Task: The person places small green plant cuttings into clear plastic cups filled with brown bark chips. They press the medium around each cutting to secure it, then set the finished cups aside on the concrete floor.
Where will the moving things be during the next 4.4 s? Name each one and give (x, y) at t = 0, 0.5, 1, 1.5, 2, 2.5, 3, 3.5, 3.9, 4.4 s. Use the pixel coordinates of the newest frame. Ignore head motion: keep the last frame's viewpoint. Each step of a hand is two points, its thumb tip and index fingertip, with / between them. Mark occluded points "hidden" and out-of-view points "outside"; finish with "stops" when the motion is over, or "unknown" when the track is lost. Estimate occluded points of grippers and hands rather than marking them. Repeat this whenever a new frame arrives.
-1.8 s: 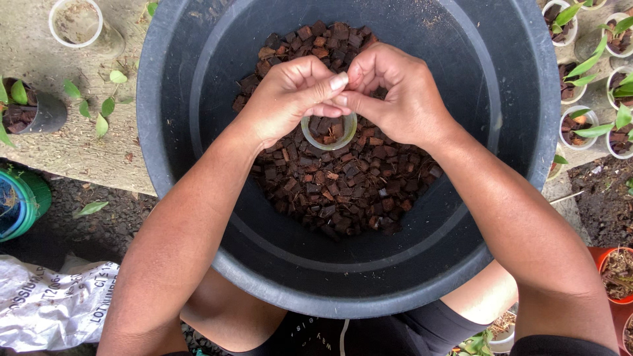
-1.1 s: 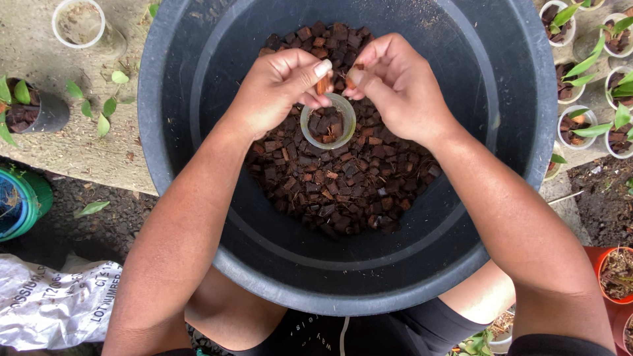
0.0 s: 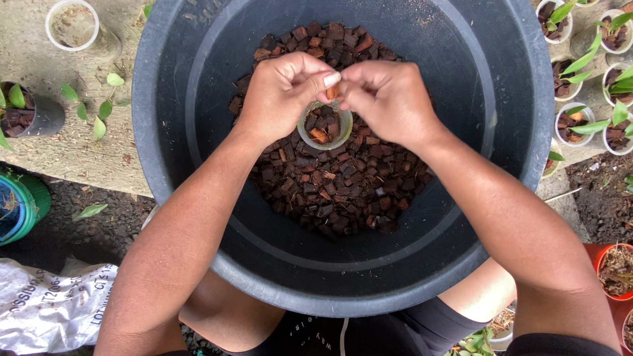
orange-brown bark chip: (333, 92) (336, 121) hidden hidden hidden hidden hidden hidden hidden hidden
dark bark chip: hidden hidden hidden hidden hidden hidden hidden (290, 150) (336, 103) (345, 97)
left hand: (330, 75)/(334, 78) (326, 108)/(328, 91) (312, 118)/(318, 107) (315, 121)/(323, 106) (302, 67)/(304, 45) (302, 64)/(300, 41) (304, 65)/(304, 38) (302, 59)/(304, 63) (332, 99)/(332, 91) (338, 93)/(342, 92)
right hand: (345, 81)/(339, 87) (347, 100)/(343, 96) (325, 138)/(322, 133) (335, 123)/(328, 124) (272, 162)/(264, 150) (264, 150)/(254, 141) (268, 167)/(265, 162) (302, 163)/(292, 144) (338, 116)/(341, 96) (344, 107)/(340, 90)

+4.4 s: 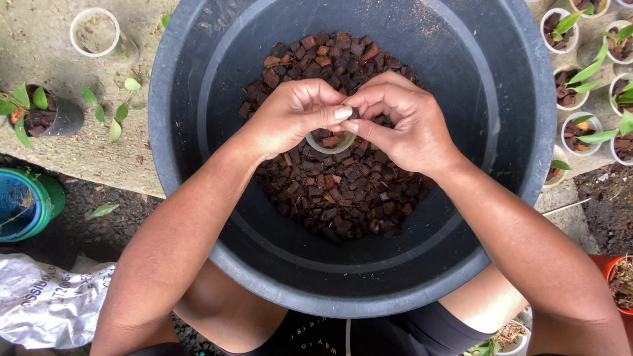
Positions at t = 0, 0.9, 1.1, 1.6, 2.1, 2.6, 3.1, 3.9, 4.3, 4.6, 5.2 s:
dark bark chip: (351, 114) (346, 102) (347, 103) (353, 102) (359, 117) (343, 172) (342, 174) (334, 161) (342, 170) (347, 169) (342, 163)
left hand: (345, 110)/(348, 110) (348, 109)/(353, 104) (348, 109)/(355, 105) (347, 113)/(359, 93) (360, 125)/(370, 100) (342, 183)/(340, 167) (339, 182)/(344, 171) (329, 170)/(334, 154) (332, 177)/(334, 169) (341, 178)/(343, 173) (349, 179)/(350, 174)
right hand: (349, 122)/(346, 107) (356, 111)/(351, 94) (356, 113)/(353, 97) (382, 79)/(372, 81) (380, 138)/(374, 129) (357, 182)/(347, 159) (354, 176)/(350, 162) (352, 195)/(351, 186) (348, 183)/(347, 162) (354, 172)/(355, 159) (378, 136)/(369, 140)

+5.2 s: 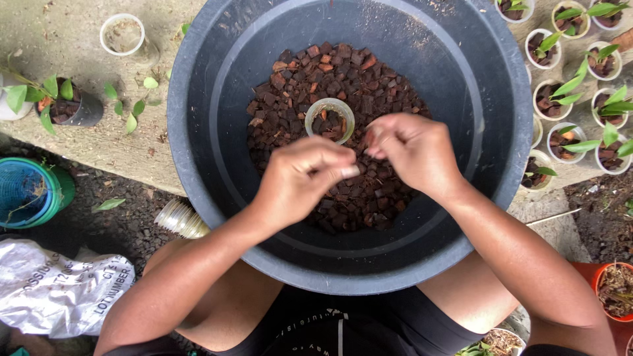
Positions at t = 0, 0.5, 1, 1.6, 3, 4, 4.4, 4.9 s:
flat reddish-brown bark chip: hidden hidden hidden hidden hidden (367, 153) (384, 138) (357, 150)
left hand: (349, 168)/(350, 164) (330, 149)/(339, 137) (333, 156)/(341, 153) (339, 157)/(347, 151) (340, 155)/(331, 138) (341, 155)/(358, 143) (334, 151)/(351, 142) (339, 146)/(352, 151)
right hand: (378, 133)/(369, 137) (356, 176)/(342, 168) (346, 165)/(348, 150) (375, 138)/(377, 135) (382, 77)/(373, 59) (366, 165)/(358, 141) (388, 145)/(377, 125) (364, 156)/(352, 138)

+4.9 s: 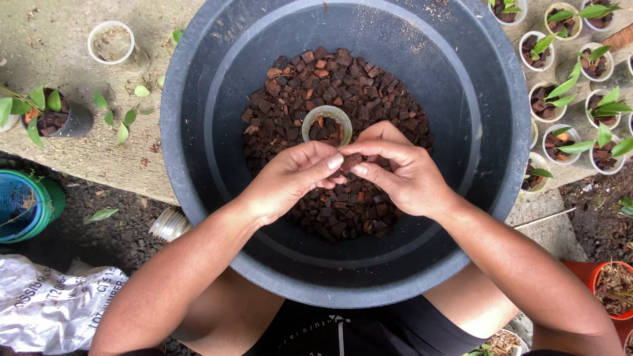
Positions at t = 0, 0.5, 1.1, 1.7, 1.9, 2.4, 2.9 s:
flat reddish-brown bark chip: (351, 162) (348, 168) (347, 164) (346, 161) (348, 161) (350, 172) (350, 175)
left hand: (333, 159)/(346, 163) (337, 163)/(348, 164) (339, 165)/(349, 170) (334, 160)/(346, 159) (335, 161)/(346, 161) (349, 184)/(356, 166) (345, 184)/(350, 176)
right hand: (358, 168)/(346, 151) (351, 170)/(345, 151) (346, 169)/(347, 152) (361, 163)/(352, 147) (361, 165)/(355, 137) (355, 176)/(355, 161) (357, 172)/(365, 173)

